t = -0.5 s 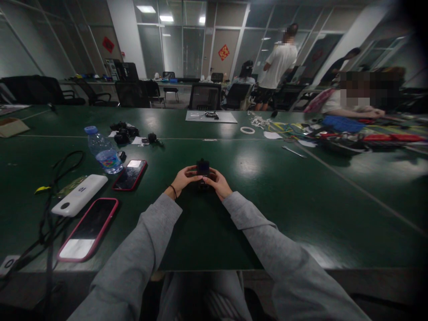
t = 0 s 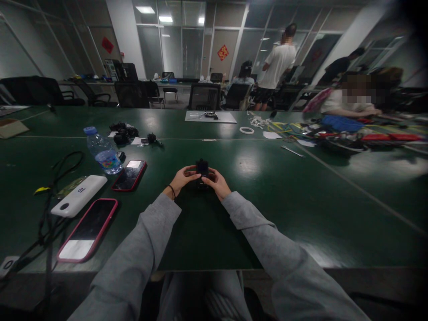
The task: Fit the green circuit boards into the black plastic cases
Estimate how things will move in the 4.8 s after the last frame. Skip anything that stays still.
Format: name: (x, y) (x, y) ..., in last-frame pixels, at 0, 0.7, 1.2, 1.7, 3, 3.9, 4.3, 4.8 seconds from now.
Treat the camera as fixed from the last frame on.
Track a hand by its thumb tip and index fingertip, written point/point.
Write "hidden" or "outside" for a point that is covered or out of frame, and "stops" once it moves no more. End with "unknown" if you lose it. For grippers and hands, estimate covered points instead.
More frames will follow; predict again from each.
black plastic case: (202, 172) (202, 172) (202, 172) (201, 172) (193, 175) (196, 172) (210, 168) (209, 172)
left hand: (201, 175)/(197, 167) (201, 175)/(197, 167) (201, 175)/(197, 167) (202, 175)/(196, 167) (182, 165)/(201, 168) (179, 164)/(198, 167) stops
right hand: (202, 178)/(205, 168) (202, 179)/(205, 169) (202, 178)/(205, 169) (201, 179)/(205, 168) (190, 185)/(198, 164) (197, 180)/(203, 164) (210, 173)/(216, 162) (207, 175)/(211, 168)

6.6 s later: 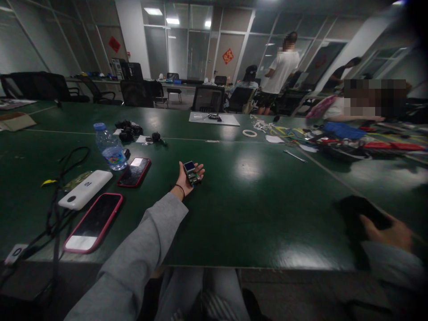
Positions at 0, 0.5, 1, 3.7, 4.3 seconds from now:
black plastic case: hidden (365, 214) (365, 214) hidden (205, 175)
green circuit board with small screen: (192, 174) (192, 174) (202, 169) hidden (201, 173)
left hand: (181, 162)/(197, 163) (180, 162)/(197, 163) (181, 157)/(201, 159) (194, 162)/(205, 166) (204, 172)/(200, 167)

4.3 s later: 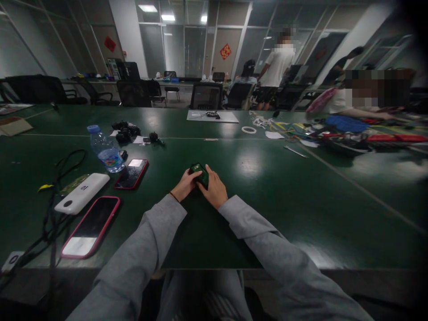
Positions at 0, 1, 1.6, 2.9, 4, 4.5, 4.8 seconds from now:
black plastic case: (200, 177) (202, 177) (202, 176) (203, 176) (203, 165) stops
left hand: (202, 172)/(198, 167) (200, 169)/(199, 168) (198, 167)/(197, 167) (196, 166)/(196, 166) (202, 167)/(200, 164) stops
right hand: (199, 183)/(205, 166) (200, 181)/(204, 176) (200, 182)/(202, 177) (202, 180)/(204, 171) (209, 162)/(203, 166) (203, 168)/(204, 165) (203, 168)/(204, 166)

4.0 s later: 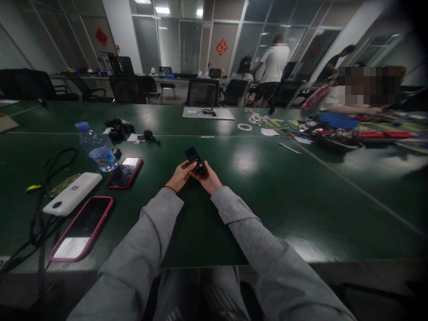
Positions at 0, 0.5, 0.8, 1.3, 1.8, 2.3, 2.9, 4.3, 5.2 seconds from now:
black plastic case: (196, 162) (193, 161) (194, 162) (193, 165) (187, 167) (184, 166) (188, 166) (209, 159) (210, 161)
left hand: (196, 164)/(195, 161) (194, 165)/(193, 161) (194, 165)/(193, 161) (177, 155)/(194, 161) (177, 156)/(194, 160) (179, 157)/(194, 160) (177, 157)/(195, 159) (178, 156)/(188, 158) (195, 165)/(191, 154)
right hand: (204, 159)/(197, 163) (197, 166)/(199, 162) (197, 166)/(199, 163) (195, 167)/(195, 164) (187, 175)/(195, 158) (178, 182)/(185, 158) (189, 174)/(192, 160) (207, 165)/(216, 156) (208, 166)/(216, 159)

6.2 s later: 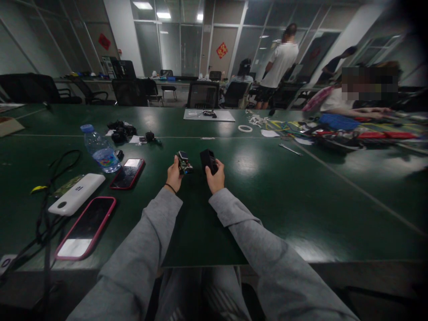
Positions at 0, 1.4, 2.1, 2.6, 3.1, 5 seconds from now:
black plastic case: (209, 162) (201, 165) (208, 166) (261, 177) (354, 197) (354, 197)
left hand: (177, 157)/(184, 159) (181, 160)/(190, 161) (176, 159)/(187, 158) (175, 160)/(184, 158) (178, 160)/(187, 158) (207, 170)/(211, 176)
right hand: (207, 167)/(216, 160) (199, 171)/(204, 161) (205, 170)/(213, 164) unknown

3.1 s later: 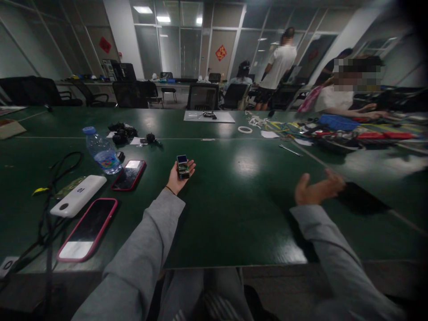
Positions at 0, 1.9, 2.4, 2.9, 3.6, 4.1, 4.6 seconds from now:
black plastic case: (361, 198) (361, 198) (299, 179) (264, 169) (200, 170) (198, 169) (196, 169)
left hand: (179, 161)/(188, 159) (208, 171)/(213, 177) (208, 173)/(212, 180) (207, 172)/(208, 171) (200, 172)/(196, 168) stops

